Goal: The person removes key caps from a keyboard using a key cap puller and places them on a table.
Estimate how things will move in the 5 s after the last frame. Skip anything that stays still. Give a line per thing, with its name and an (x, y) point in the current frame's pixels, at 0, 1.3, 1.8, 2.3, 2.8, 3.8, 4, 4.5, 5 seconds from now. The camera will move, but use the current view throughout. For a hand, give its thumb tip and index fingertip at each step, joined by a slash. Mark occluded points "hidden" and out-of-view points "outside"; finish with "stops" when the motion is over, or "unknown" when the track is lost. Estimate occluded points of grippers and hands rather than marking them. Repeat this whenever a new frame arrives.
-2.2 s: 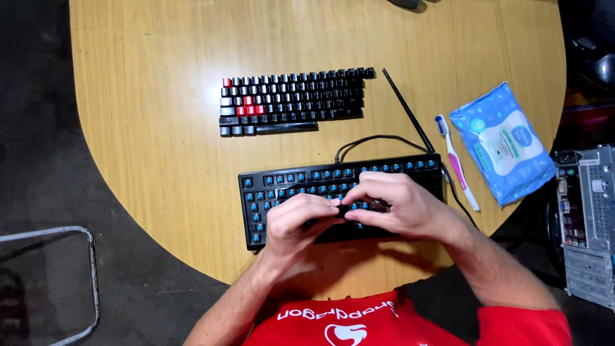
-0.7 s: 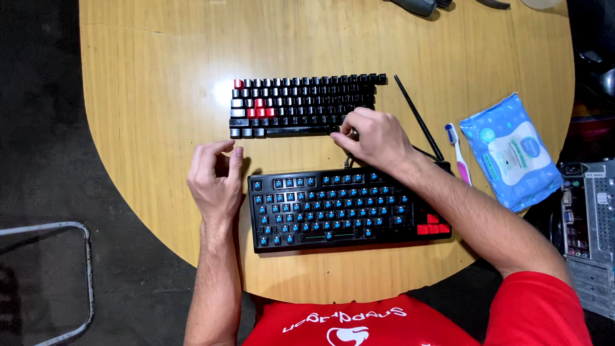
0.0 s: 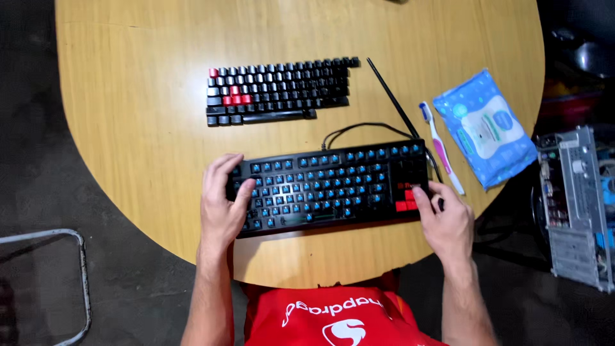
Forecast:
black ring key cap puller: (439, 204) (368, 253) (387, 234) (371, 231) (365, 228) (379, 240) (382, 233) (369, 205) (352, 116)
black key cap: hidden hidden hidden (360, 226) (359, 225) (365, 239) (366, 238) (351, 207) (330, 116)
left hand: (250, 179)/(241, 155) (363, 264)/(358, 256) (353, 231)/(340, 207) (350, 232)/(339, 210) (351, 231)/(340, 210) (364, 253)/(365, 237) (358, 249)/(364, 236) (343, 212)/(349, 207) (224, 155)/(220, 146)
right hand: (419, 190)/(427, 185) (368, 264)/(365, 241) (376, 236)/(381, 221) (364, 234)/(365, 221) (360, 232)/(362, 222) (370, 248)/(379, 232) (373, 243)/(381, 223) (355, 215)/(355, 201) (334, 120)/(336, 111)

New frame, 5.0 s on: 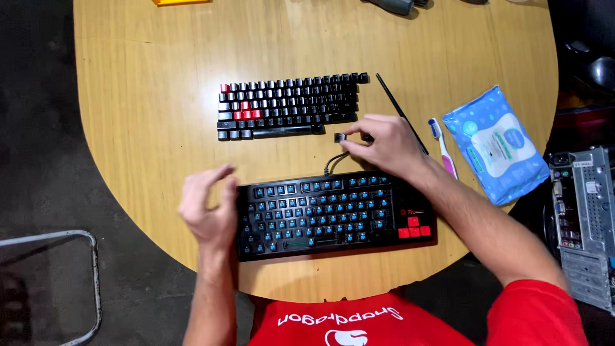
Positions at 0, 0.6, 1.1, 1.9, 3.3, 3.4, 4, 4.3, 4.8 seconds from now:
black ring key cap puller: (361, 137) (350, 134) (350, 132) hidden (396, 254) (394, 253) (389, 252) (438, 273) (410, 265)
black key cap: hidden hidden hidden hidden (385, 250) (385, 250) (383, 249) (418, 267) (395, 263)
left hand: (235, 177)/(232, 167) (204, 186)/(212, 191) (203, 187)/(214, 193) (353, 257)/(349, 245) (363, 248)/(352, 209) (363, 249)/(344, 202) (361, 259)/(346, 189) (361, 254)/(361, 197) (391, 271)/(397, 265)
right hand: (343, 141)/(345, 132) (338, 138)/(345, 134) (335, 135)/(341, 132) (395, 251)/(375, 250) (385, 256)/(391, 247) (382, 257)/(388, 247) (381, 258)/(386, 253) (422, 282)/(442, 273) (397, 273)/(409, 255)

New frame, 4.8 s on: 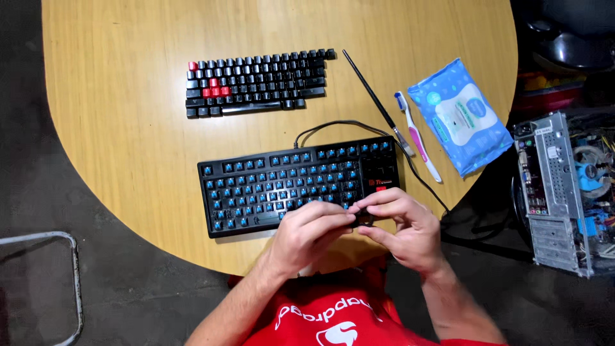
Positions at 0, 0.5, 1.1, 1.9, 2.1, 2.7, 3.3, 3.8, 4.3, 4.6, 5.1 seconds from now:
black mechanical keyboard with blue switches: (299, 186) (299, 186) (299, 186) (299, 186) (299, 186) (299, 186) (299, 186) (299, 186) (280, 182) stops
black ring key cap puller: (367, 219) (350, 175) (338, 96) (332, 99) (331, 100) (385, 124) (406, 227) (399, 205) (361, 212) (352, 208) (349, 210)
black key cap: (354, 219) (330, 173) (320, 100) (315, 103) stops
left hand: (350, 228)/(356, 222) (327, 180)/(322, 170) (188, 115)/(174, 98) (161, 151)/(152, 147) (162, 151)/(154, 147) (216, 173)/(213, 173) (397, 242)/(397, 234) (251, 200)/(231, 178) (215, 198)/(188, 176) (200, 195)/(187, 172) (238, 199)/(207, 176)
right hand: (356, 229)/(365, 209) (338, 186)/(339, 171) (325, 103)/(323, 90) (322, 106)/(322, 100) (320, 106)/(321, 100) (364, 124)/(366, 120) (409, 237)/(413, 213) (391, 212)/(403, 194) (346, 220)/(355, 208) (341, 213)/(344, 203) (343, 214)/(343, 209)

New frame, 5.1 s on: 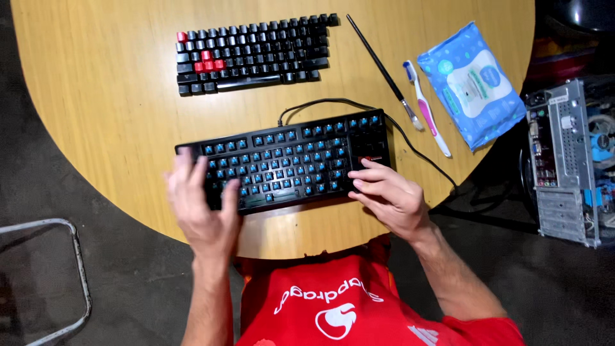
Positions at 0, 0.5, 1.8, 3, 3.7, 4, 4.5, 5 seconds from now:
black ring key cap puller: (357, 187) (353, 186) (363, 188) (346, 69) (341, 70) (342, 70) hidden hidden
black key cap: (348, 185) (346, 185) (354, 191) (329, 73) stops
left hand: (238, 179)/(204, 155) (328, 208)/(330, 132) (340, 200)/(352, 191) (147, 126)/(145, 119) (152, 137)/(151, 138) (153, 138)/(153, 138) (351, 196)/(338, 172) (395, 226)/(389, 220)
right hand: (349, 192)/(350, 187) (346, 193)/(347, 190) (353, 200)/(362, 183) (333, 74)/(334, 63) (328, 75)/(332, 66) (327, 74)/(333, 67) (388, 162)/(401, 163) (398, 230)/(406, 226)

